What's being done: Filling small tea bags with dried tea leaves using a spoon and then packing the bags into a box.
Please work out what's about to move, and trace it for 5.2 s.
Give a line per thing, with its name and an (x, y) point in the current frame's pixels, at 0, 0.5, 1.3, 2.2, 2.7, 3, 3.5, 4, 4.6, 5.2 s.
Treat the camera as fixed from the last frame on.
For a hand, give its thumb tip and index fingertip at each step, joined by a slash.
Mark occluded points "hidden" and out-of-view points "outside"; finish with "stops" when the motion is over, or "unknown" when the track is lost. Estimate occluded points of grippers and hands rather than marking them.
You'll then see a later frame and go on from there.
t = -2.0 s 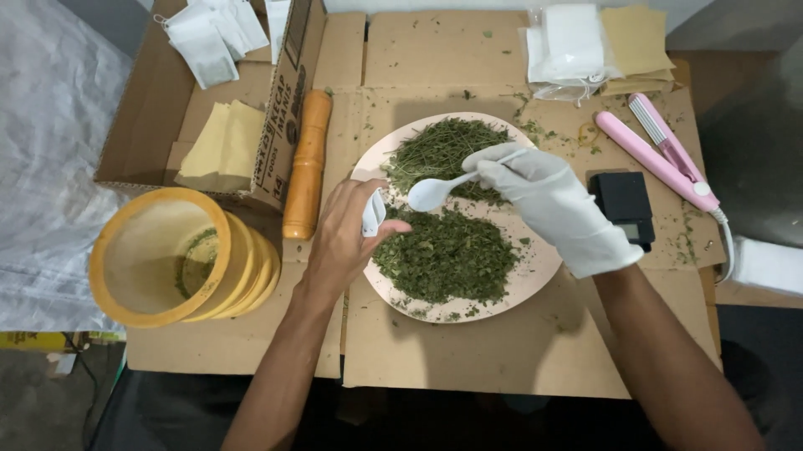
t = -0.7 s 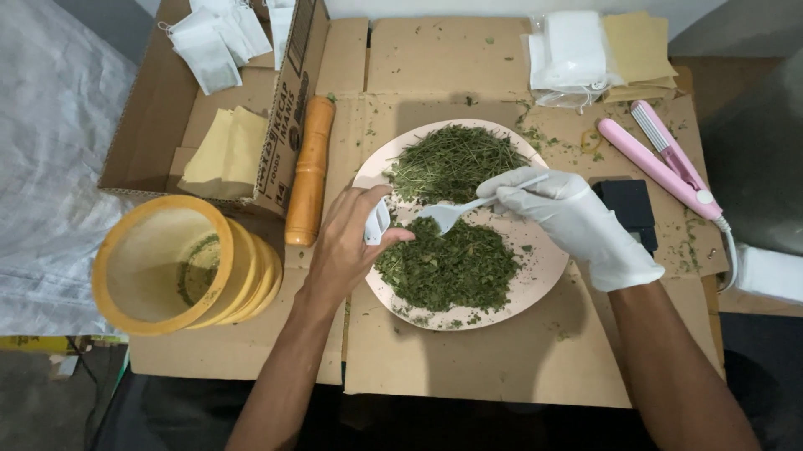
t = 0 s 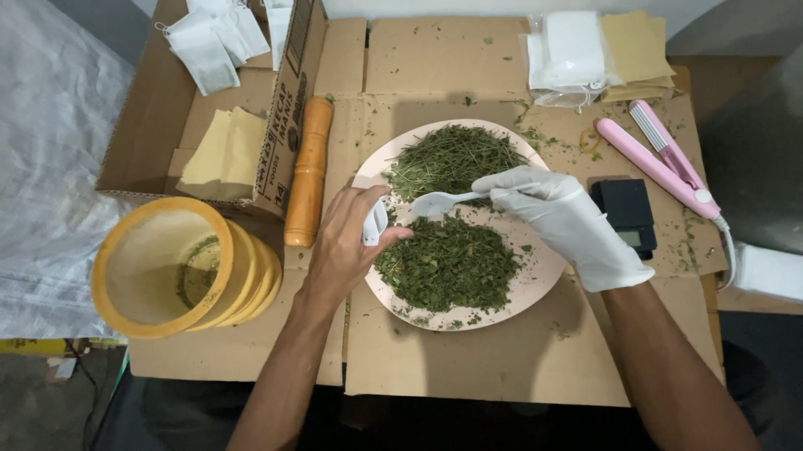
white plastic spoon: (464, 197) (459, 216) (453, 194) (472, 184) (481, 194) (483, 195) (502, 193) (482, 218) (483, 219) (484, 190)
right hand: (492, 197)/(476, 186) (483, 204)/(468, 196) (487, 171)/(471, 172) (500, 165)/(483, 167) (506, 180)/(491, 178) (510, 182)/(494, 178) (529, 182)/(523, 176) (504, 204)/(491, 200) (508, 202)/(494, 199) (516, 166)/(498, 175)

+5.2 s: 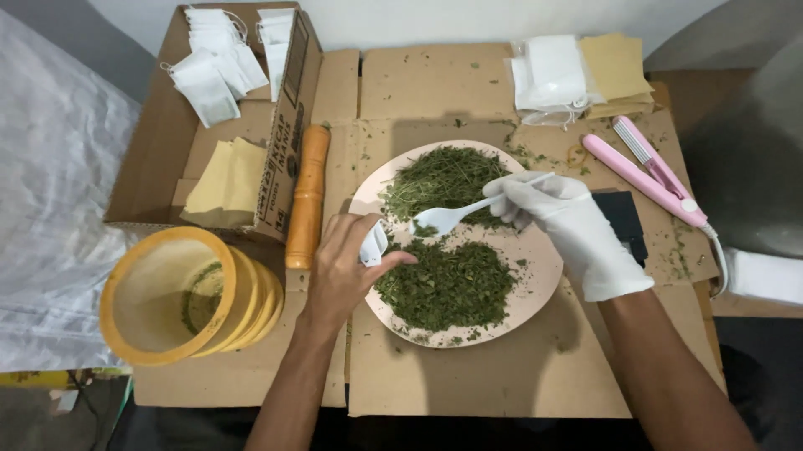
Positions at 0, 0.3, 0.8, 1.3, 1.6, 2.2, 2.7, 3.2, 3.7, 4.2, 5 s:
white plastic spoon: (474, 207) (438, 217) (402, 225) (453, 214) (483, 207) (511, 215) (496, 226) (478, 210) (457, 220) (427, 234) (479, 224)
left hand: (411, 256)/(384, 221) (419, 263)/(392, 222) (423, 264)/(394, 216) (405, 248)/(393, 204) (407, 248)/(386, 204) (405, 257)/(379, 202) (411, 264)/(382, 203) (411, 271)/(387, 216) (412, 267)/(392, 226) (410, 267)/(387, 224) (405, 263)/(383, 226)
right hand: (503, 182)/(487, 191) (461, 194)/(447, 203) (411, 191)/(395, 204) (437, 207)/(418, 211) (508, 179)/(487, 190) (531, 198)/(519, 203) (524, 193)/(510, 205) (511, 180)/(490, 192) (399, 212)/(387, 213) (449, 227)/(427, 217) (499, 208)/(489, 205)

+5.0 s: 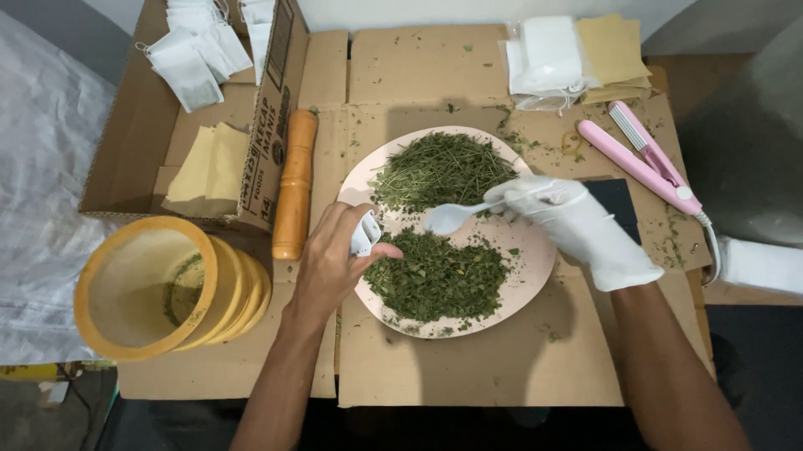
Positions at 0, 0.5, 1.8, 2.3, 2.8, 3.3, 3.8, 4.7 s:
white plastic spoon: (476, 209) (480, 217) hidden hidden (464, 223) (469, 244) stops
white drawstring tea bag: (365, 234) (365, 234) (366, 240) (365, 240) (361, 235) (375, 230) (390, 228) (413, 212)
left hand: (399, 250)/(377, 212) (399, 248)/(376, 213) (403, 249)/(379, 221) (404, 245)/(379, 222) (402, 243)/(375, 211) (411, 223)/(378, 181) (424, 247)/(397, 186) (397, 229)/(393, 219)
right hand: (496, 193)/(486, 190) (507, 192)/(495, 196) (390, 203)/(383, 203) (378, 221)/(377, 210) (494, 227)/(477, 216) (479, 249)/(472, 228) (420, 203)/(412, 195) (389, 240)/(389, 218)

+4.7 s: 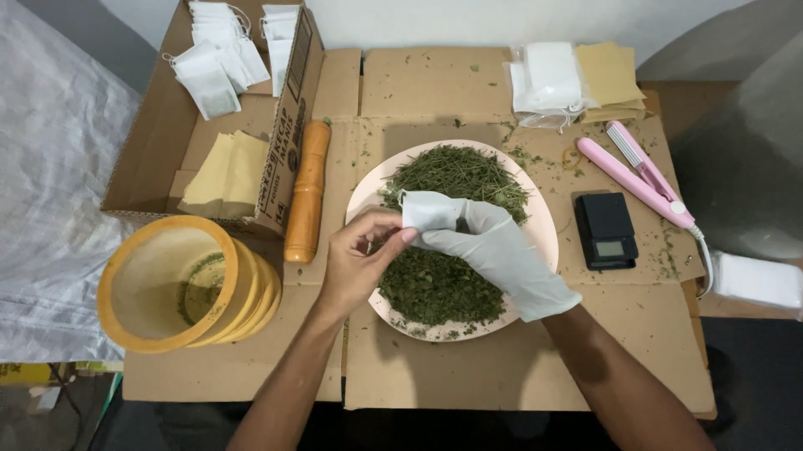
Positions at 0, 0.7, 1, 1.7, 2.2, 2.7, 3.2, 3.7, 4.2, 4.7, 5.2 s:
white drawstring tea bag: (428, 215) (433, 223) (433, 230) (423, 232) (426, 229) (416, 226) (404, 216) (405, 219) (442, 221) (458, 214) (452, 221)
left hand: (412, 232)/(409, 223) (417, 237)/(414, 227) (409, 230)/(408, 225) (406, 230)/(407, 225) (405, 229)/(403, 231) (403, 231)/(399, 232) (388, 223)/(383, 229) (389, 224)/(386, 232) (427, 223)/(430, 226) (441, 203)/(435, 216) (442, 223)/(435, 227)
right hand: (405, 241)/(405, 221) (424, 262)/(424, 248) (418, 247)/(415, 227) (426, 264)/(425, 239) (408, 254)/(404, 234) (424, 248)/(425, 231) (614, 241)/(623, 214) (618, 238)/(621, 214) (451, 240)/(446, 206) (451, 241)/(455, 223) (459, 235)/(462, 217)

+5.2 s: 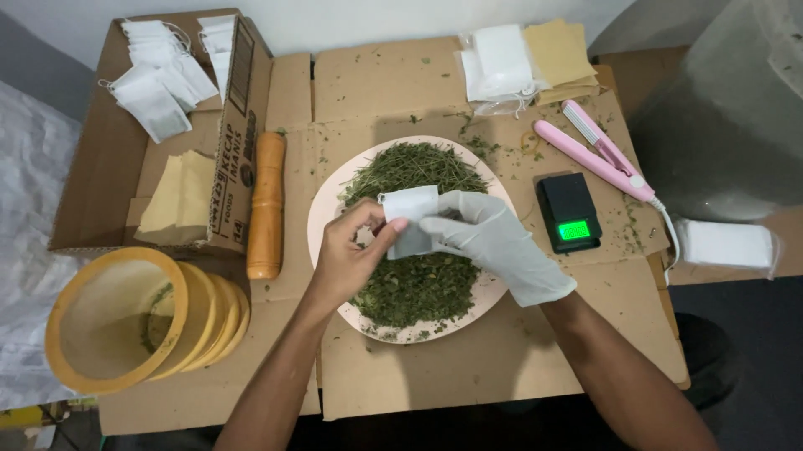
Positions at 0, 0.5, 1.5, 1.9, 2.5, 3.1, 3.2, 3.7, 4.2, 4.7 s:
left hand: (399, 224)/(393, 229) (400, 227)/(407, 227) (408, 224)/(403, 229) (404, 225)/(401, 230) (395, 218)/(394, 224) (412, 231)/(419, 210) (409, 236)/(412, 220) (411, 237)/(418, 232) (411, 238)/(419, 211) (412, 249)/(411, 219)
right hand: (418, 234)/(420, 215) (431, 209)/(431, 201) (403, 241)/(398, 219) (400, 248)/(396, 230) (418, 235)/(420, 226) (410, 226)/(411, 214) (412, 224)/(414, 212) (422, 219)/(428, 215) (417, 234)/(425, 223) (428, 215)/(434, 211)

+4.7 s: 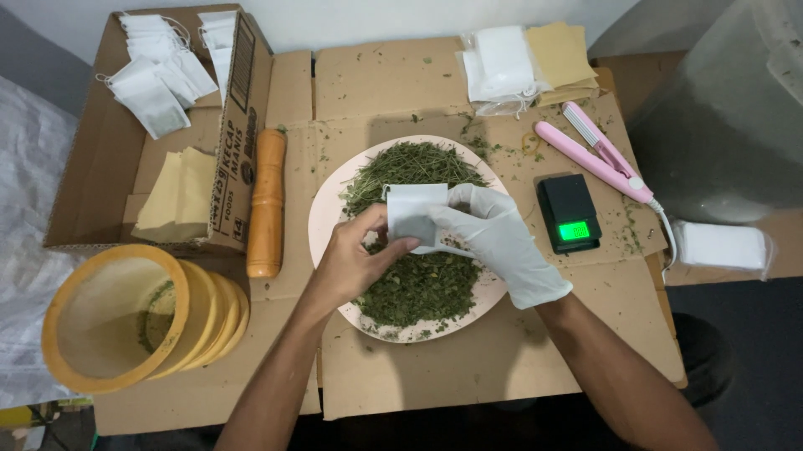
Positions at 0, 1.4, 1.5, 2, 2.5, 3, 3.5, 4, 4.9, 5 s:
white drawstring tea bag: (417, 217) (579, 189) (579, 189) (579, 189) (587, 188) (562, 181) (394, 223) (298, 198) (202, 69) (209, 72)
left hand: (414, 248)/(413, 219) (401, 230)/(406, 215) (399, 230)/(407, 216) (400, 230)/(407, 218) (401, 224)/(411, 212) (404, 225)/(413, 214) (389, 226)/(379, 222) (283, 211)/(267, 216) (183, 115)/(144, 61) (179, 129)/(153, 59)
right hand: (430, 215)/(435, 211) (621, 170)/(661, 155) (626, 171)/(672, 157) (624, 168)/(654, 176) (625, 178)/(652, 155) (590, 173)/(606, 156) (398, 213)/(412, 172) (322, 192)/(320, 167) (202, 43)/(206, 49) (212, 60)/(223, 58)

